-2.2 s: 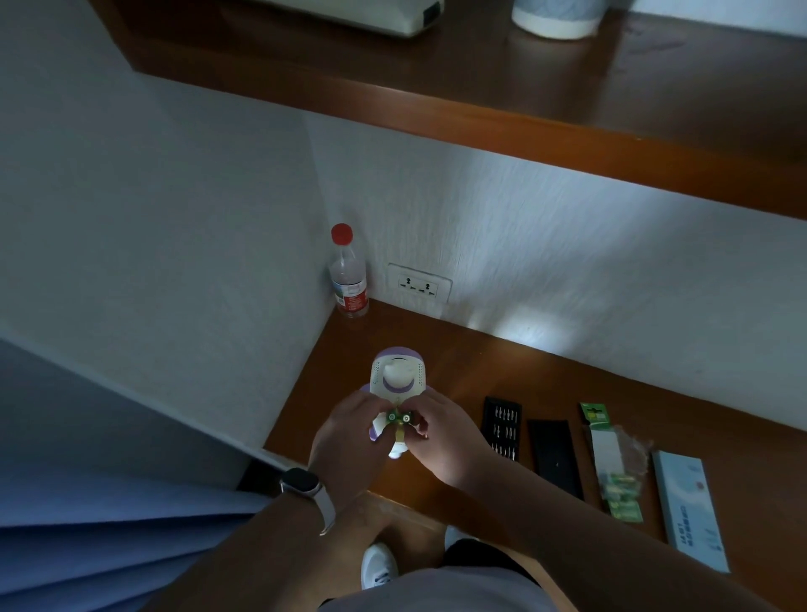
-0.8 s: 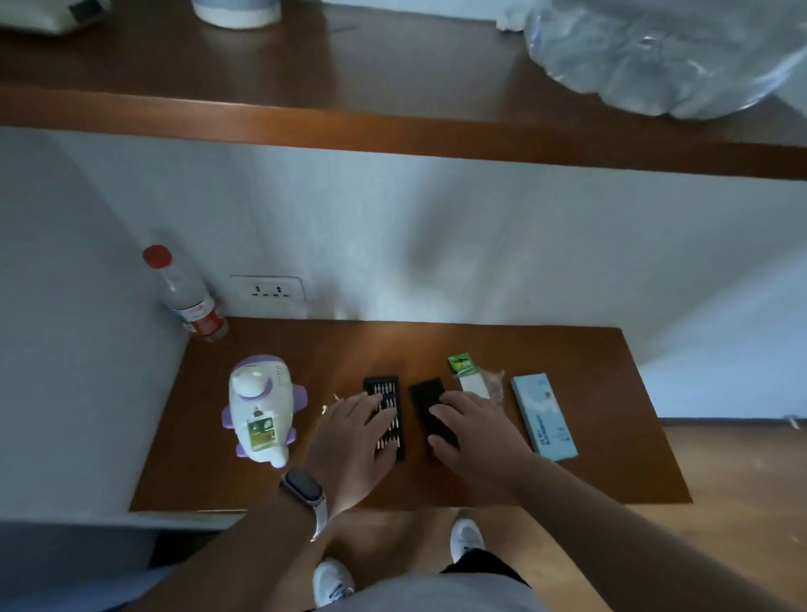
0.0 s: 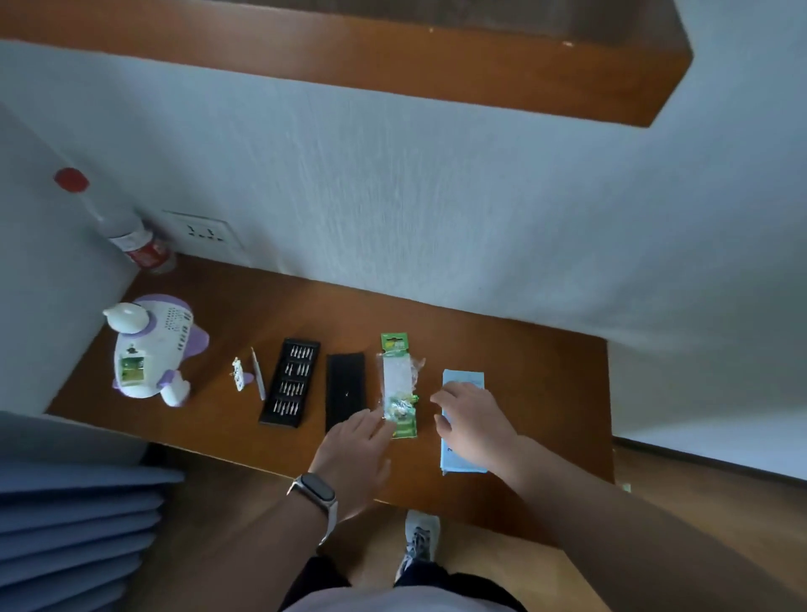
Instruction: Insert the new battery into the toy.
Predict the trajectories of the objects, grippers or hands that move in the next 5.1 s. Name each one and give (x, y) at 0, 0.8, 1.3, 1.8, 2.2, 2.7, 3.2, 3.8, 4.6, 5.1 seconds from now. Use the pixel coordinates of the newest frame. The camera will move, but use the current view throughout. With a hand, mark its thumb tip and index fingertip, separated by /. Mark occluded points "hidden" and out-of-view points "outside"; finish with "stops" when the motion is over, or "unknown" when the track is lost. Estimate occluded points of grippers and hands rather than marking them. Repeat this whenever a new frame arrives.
green and gold battery: (401, 413) (401, 413) (400, 409) (418, 391) (412, 366) (315, 348) (153, 356) (69, 373) (96, 375) (104, 374)
green and gold battery: (401, 404) (401, 404) (400, 399) (420, 386) (418, 360) (322, 347) (162, 357) (102, 371) (145, 375) (141, 373)
left hand: (387, 468)/(392, 431) (386, 467)/(396, 420) (384, 468)/(395, 422) (385, 470)/(396, 422) (387, 410)/(387, 380) (310, 349)/(310, 344) (153, 361)/(148, 356) (74, 381)/(69, 372) (94, 373)/(103, 358) (104, 372)/(110, 359)
right hand: (435, 414)/(431, 399) (402, 397)/(412, 397) (401, 398)/(412, 395) (420, 389)/(431, 397) (415, 375)/(428, 387) (315, 363)/(323, 372) (151, 375)/(161, 389) (89, 386)/(102, 372) (132, 383)/(135, 366) (125, 383)/(131, 369)

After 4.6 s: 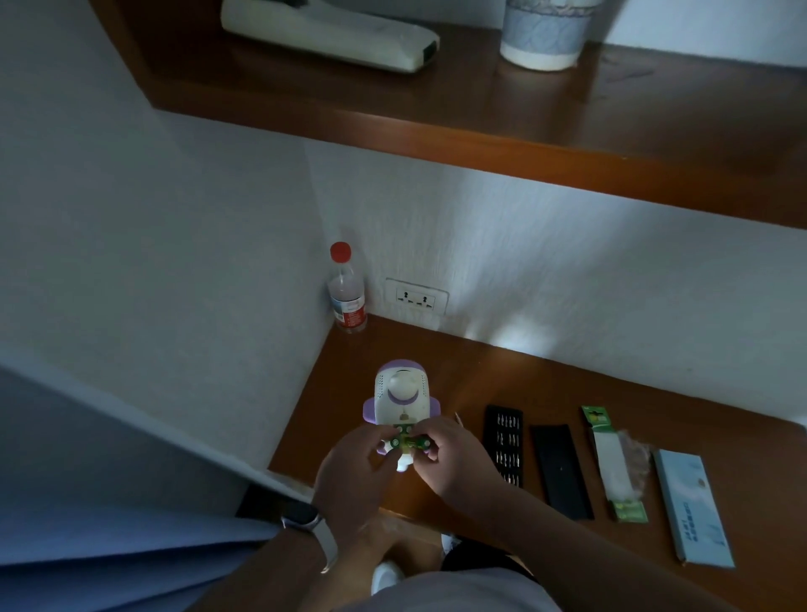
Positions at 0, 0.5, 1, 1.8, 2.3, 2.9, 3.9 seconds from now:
left hand: (400, 442)/(397, 426) (402, 440)/(398, 426) (395, 439)/(386, 426) (391, 447)/(383, 443) (385, 446)/(383, 436) (393, 445)/(384, 434) (400, 449)/(393, 433)

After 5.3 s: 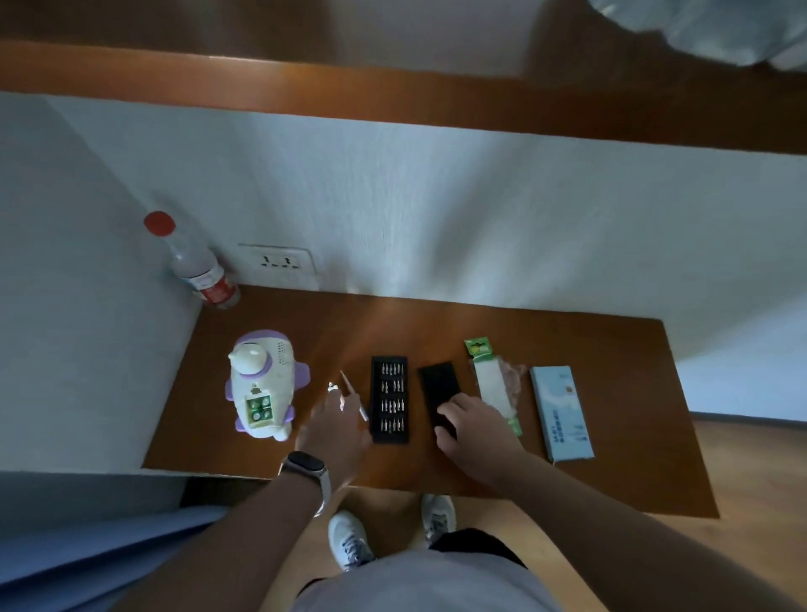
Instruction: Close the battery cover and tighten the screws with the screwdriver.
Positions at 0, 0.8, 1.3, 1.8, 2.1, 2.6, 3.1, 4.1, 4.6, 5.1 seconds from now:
white battery cover with purple fin: (334, 392) (358, 414) (315, 397) (257, 414) (252, 406) (258, 405) (258, 408) (262, 408) stops
left hand: (365, 424)/(359, 397) (367, 418)/(358, 399) (323, 401)/(311, 381) (252, 402)/(246, 393) (242, 406)/(241, 395) (242, 403)/(243, 390) (247, 406)/(240, 396) (255, 402)/(248, 395) (249, 397)/(237, 392) (249, 396)/(233, 368)
right hand: (434, 423)/(435, 406) (407, 416)/(406, 403) (321, 403)/(323, 399) (254, 405)/(259, 406) (258, 395)/(258, 394) (267, 395)/(263, 395) (264, 401)/(262, 396) (262, 400)/(273, 382) (262, 401)/(277, 373) (261, 399)/(281, 363)

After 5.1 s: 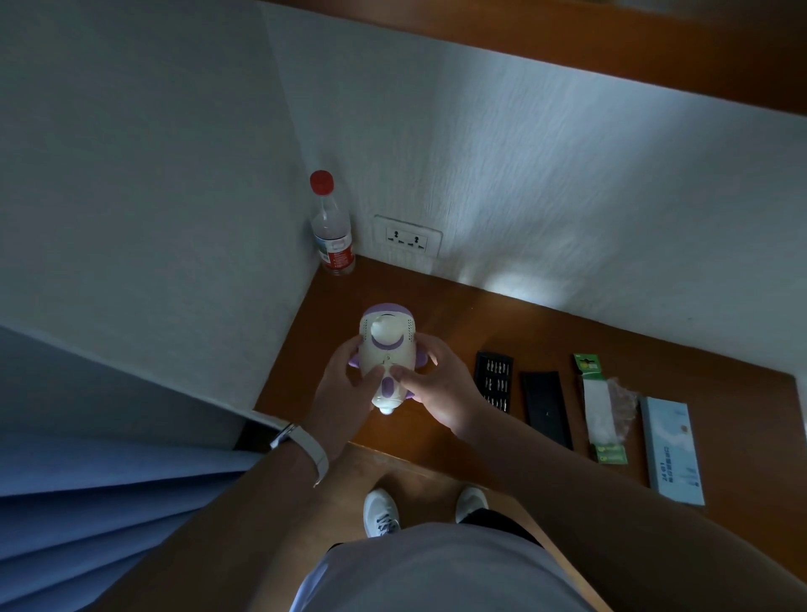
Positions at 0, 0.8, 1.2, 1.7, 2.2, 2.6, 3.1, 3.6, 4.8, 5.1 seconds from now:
silver screwdriver: hidden hidden hidden hidden (459, 379) (459, 379) (459, 379) (455, 380) (565, 341) (577, 328)
left hand: (380, 366)/(364, 335) (383, 364)/(363, 334) (388, 363)/(365, 335) (382, 364)/(367, 336) (392, 382)/(382, 359) (429, 406)/(422, 385) (457, 395)/(447, 392) (453, 388)/(447, 397) (556, 351)/(547, 347) (556, 340)/(553, 338)
right hand: (390, 371)/(406, 339) (394, 366)/(411, 337) (397, 365)/(412, 336) (400, 364)/(409, 343) (410, 399)/(403, 373) (490, 401)/(484, 385) (556, 415)/(546, 406) (554, 409)/(556, 417) (552, 343)/(548, 342) (552, 324)/(549, 324)

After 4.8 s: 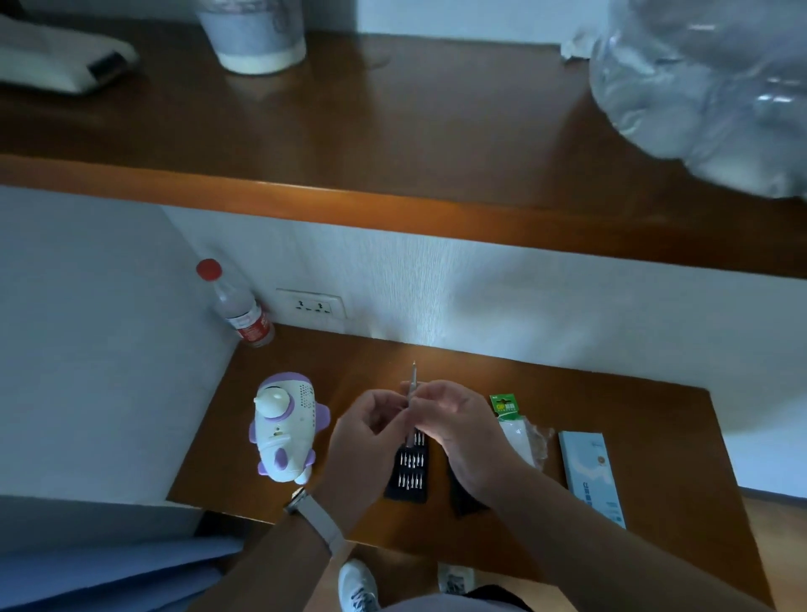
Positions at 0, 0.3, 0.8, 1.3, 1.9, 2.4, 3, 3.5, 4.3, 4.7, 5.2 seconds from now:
white and purple toy: (286, 427) (286, 427) (286, 427) (286, 427) (286, 427) (286, 427) (286, 427) (294, 424) (297, 401) (271, 371) (253, 369)
white battery cover with purple fin: (281, 453) (281, 453) (281, 453) (281, 453) (281, 453) (281, 453) (281, 453) (301, 449) (309, 426) (299, 404) (298, 413)
silver screwdriver: (412, 401) (399, 392) (361, 381) (355, 413) (373, 413) (348, 422) (285, 425) (293, 425) (317, 399) (314, 380) (334, 391)
left hand: (415, 409)/(409, 406) (394, 404)/(388, 403) (350, 401)/(363, 408) (312, 388)/(330, 392) (322, 397)/(338, 403) (301, 404)/(317, 412) (255, 420)/(259, 415) (278, 434)/(259, 411) (290, 415)/(276, 387) (271, 388)/(242, 351) (267, 399)/(213, 354)
right hand: (404, 403)/(402, 403) (385, 389)/(379, 390) (362, 403)/(354, 414) (348, 416)/(342, 417) (365, 415)/(356, 414) (339, 421)/(330, 423) (288, 430)/(287, 431) (301, 429)/(296, 427) (331, 408)/(323, 411) (329, 384)/(315, 385) (333, 396)/(321, 372)

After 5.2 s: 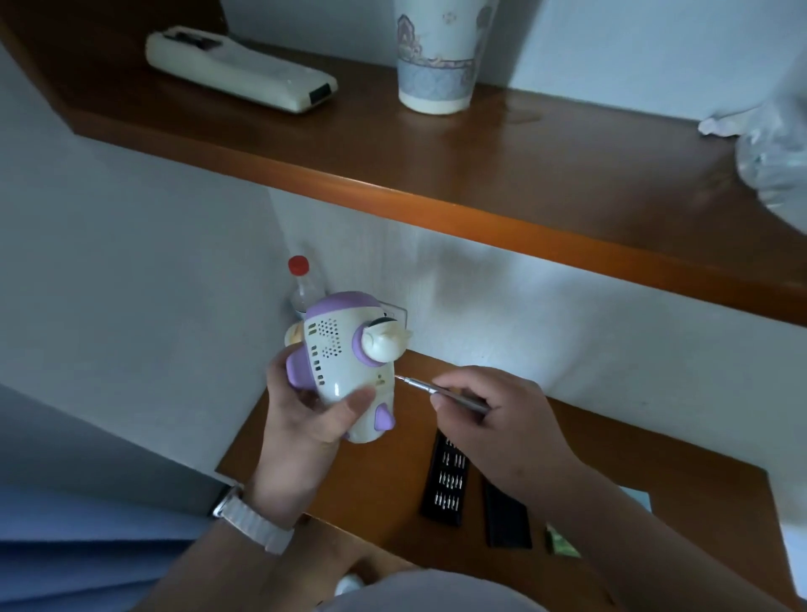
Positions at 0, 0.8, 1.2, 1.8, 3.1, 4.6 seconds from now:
white and purple toy: (349, 362) (385, 398) (401, 385) (412, 372) (415, 378) (388, 411)
white battery cover with purple fin: (382, 410) (412, 434) (420, 430) (430, 422) (432, 423) (414, 444)
silver screwdriver: (444, 394) (466, 415) (473, 409) (485, 397) (487, 397) (467, 411)
left hand: (370, 391)/(316, 342) (404, 416)/(335, 360) (415, 409)/(348, 351) (422, 404)/(360, 341) (428, 403)/(359, 334) (408, 419)/(343, 353)
right hand: (438, 399)/(427, 375) (456, 416)/(448, 409) (460, 412)/(456, 410) (476, 405)/(484, 408) (478, 401)/(474, 400) (451, 414)/(456, 413)

